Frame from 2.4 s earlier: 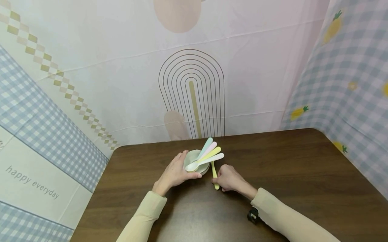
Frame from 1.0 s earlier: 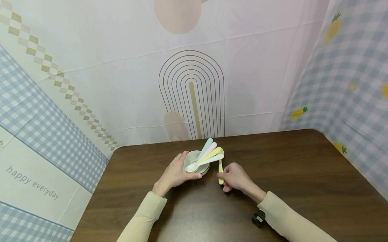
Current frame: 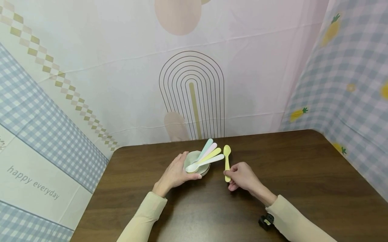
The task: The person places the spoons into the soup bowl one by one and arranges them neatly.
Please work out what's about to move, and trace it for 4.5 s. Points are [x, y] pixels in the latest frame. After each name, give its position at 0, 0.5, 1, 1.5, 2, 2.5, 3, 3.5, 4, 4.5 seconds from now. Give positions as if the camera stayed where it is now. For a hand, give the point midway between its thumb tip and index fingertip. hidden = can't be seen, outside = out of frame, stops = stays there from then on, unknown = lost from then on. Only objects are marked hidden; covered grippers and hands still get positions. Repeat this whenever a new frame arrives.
yellow plastic spoon: [227, 164] [232, 161] [234, 158] [234, 158] [232, 157] [228, 157] [222, 159] [218, 161] [214, 164] [209, 167]
right hand: [227, 176] [231, 173] [233, 170] [234, 170] [234, 168] [231, 167] [228, 168] [226, 169] [224, 171] [220, 172]

